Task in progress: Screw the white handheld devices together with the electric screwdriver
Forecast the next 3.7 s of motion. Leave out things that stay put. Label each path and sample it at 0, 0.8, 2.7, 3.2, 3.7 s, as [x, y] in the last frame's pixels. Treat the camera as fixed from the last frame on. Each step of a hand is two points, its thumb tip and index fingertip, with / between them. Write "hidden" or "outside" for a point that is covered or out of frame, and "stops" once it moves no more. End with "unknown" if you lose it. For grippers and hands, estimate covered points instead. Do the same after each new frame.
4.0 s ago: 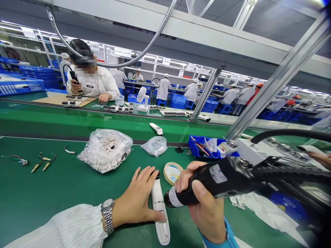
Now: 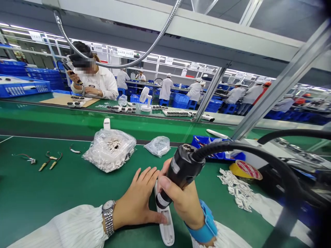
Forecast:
black electric screwdriver: [178, 172] [204, 158] hidden outside outside
white thermometer with empty battery bay: [164, 217] [164, 205] hidden [165, 207] [162, 207]
right hand: [159, 177]/[162, 177] [191, 154]/[195, 151] unknown

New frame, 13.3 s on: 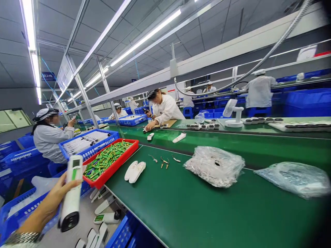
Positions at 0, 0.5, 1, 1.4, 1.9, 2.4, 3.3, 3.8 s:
white handheld thermometer with batteries: [72, 193] [256, 247] outside outside outside outside outside outside
white handheld thermometer: hidden hidden [299, 247] [299, 247] [299, 247] outside outside outside
bunch of white thermometers: hidden [265, 202] [289, 226] [275, 226] stops
left hand: [84, 177]/[80, 171] [276, 244]/[238, 181] [281, 242]/[255, 201] [230, 239]/[230, 224] outside outside outside outside

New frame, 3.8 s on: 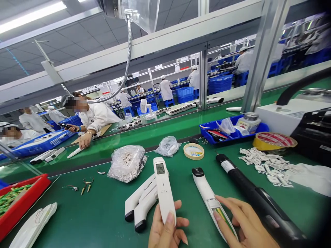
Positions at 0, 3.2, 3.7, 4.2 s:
white handheld thermometer with batteries: [211, 202] [211, 207] [207, 215] [220, 203]
white handheld thermometer: [164, 191] hidden [178, 184] [178, 184]
right hand: [216, 213]/[214, 197] [224, 213]/[222, 194] unknown

